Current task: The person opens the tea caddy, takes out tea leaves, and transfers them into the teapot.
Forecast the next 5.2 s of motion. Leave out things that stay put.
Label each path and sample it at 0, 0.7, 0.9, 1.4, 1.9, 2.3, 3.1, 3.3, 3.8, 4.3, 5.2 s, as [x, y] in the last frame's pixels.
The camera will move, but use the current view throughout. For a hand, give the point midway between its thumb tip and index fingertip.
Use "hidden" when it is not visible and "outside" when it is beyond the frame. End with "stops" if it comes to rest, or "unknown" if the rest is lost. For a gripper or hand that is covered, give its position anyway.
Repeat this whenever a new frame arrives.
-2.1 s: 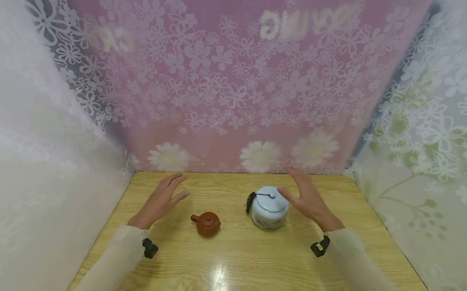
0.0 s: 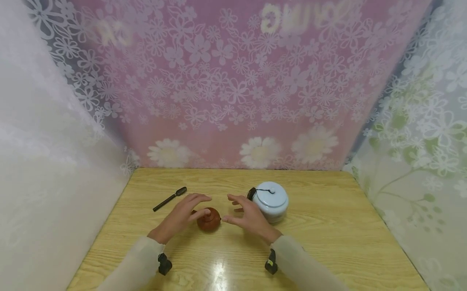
small brown clay teapot lid: [209, 216] [209, 216] [210, 215] [209, 215] [208, 214] [205, 213] [197, 229] [196, 234] [193, 242] stops
left hand: [216, 205] [217, 212] [216, 212] [215, 213] [215, 211] [212, 211] [204, 227] [203, 232] [201, 239] [201, 240] [210, 216]
right hand: [229, 206] [221, 212] [219, 213] [217, 215] [216, 216] [216, 216] [216, 216] [216, 216] [216, 216] [217, 216] [231, 196]

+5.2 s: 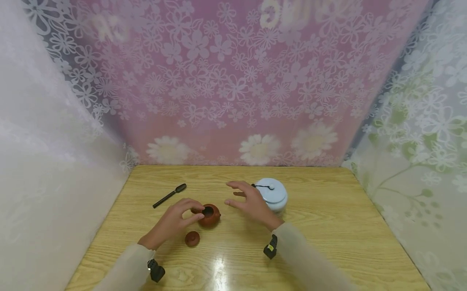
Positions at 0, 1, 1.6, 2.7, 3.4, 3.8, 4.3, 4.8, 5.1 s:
left hand: [209, 213] [240, 188] [256, 179] [275, 188] [284, 190] [281, 189] stops
right hand: [230, 192] [266, 176] [283, 180] [280, 191] stops

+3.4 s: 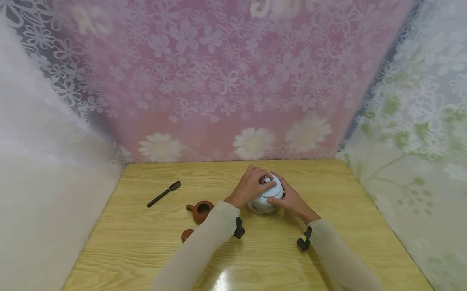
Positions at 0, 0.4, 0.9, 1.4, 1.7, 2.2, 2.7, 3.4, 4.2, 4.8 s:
white ceramic caddy lid with tassel: [268, 186] [267, 186] [268, 186] [268, 185] [267, 184] [268, 184] [267, 182] [260, 198] [259, 226] [264, 236]
left hand: [279, 182] [276, 181] [275, 180] [274, 180] [274, 179] [275, 181] [274, 179] [267, 195] [267, 223] [273, 234]

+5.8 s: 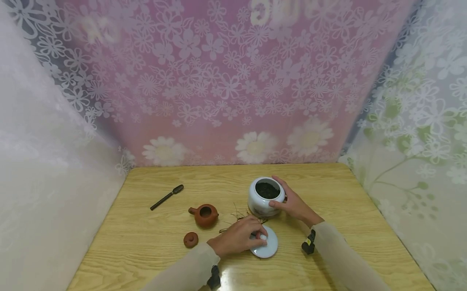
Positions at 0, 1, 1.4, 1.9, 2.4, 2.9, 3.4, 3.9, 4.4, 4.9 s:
dark long-handled tea scoop: [167, 196] [167, 196] [167, 196] [167, 196] [167, 196] [166, 197] [165, 198] [162, 194] [161, 191] [178, 182]
left hand: [271, 240] [221, 196] [196, 192] [173, 196] [162, 202] [160, 207] [158, 202] [157, 195] [158, 191] [173, 183]

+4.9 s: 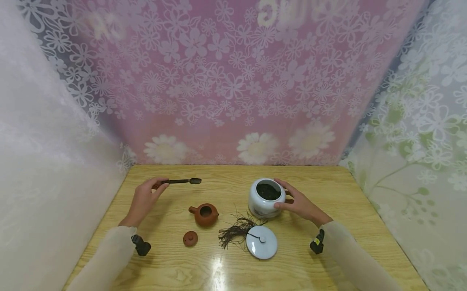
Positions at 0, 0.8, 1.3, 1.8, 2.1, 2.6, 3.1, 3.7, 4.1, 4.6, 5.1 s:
dark long-handled tea scoop: [180, 181] [214, 175] [234, 175] [249, 180] [254, 186] [255, 187] [257, 188] [255, 186] [254, 186] [252, 184] [247, 182]
scoopful of dark tea leaves: hidden hidden hidden hidden hidden hidden hidden hidden [270, 192] [267, 188] [262, 184]
left hand: [174, 182] [207, 175] [227, 173] [243, 177] [252, 183] [259, 187] [262, 191] [260, 187] [252, 183] [246, 180] [239, 178]

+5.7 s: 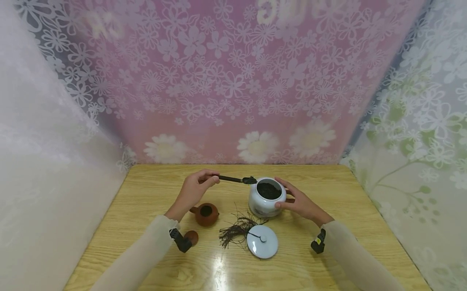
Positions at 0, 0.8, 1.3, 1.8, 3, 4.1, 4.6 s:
dark long-handled tea scoop: [234, 179] [202, 183] [190, 193] [187, 203] [189, 203] [228, 178] [254, 183]
scoopful of dark tea leaves: [250, 180] [219, 181] [206, 192] [203, 203] [205, 210] [206, 211] hidden
left hand: [224, 176] [192, 181] [180, 190] [177, 199] [185, 199] [218, 174] [247, 179]

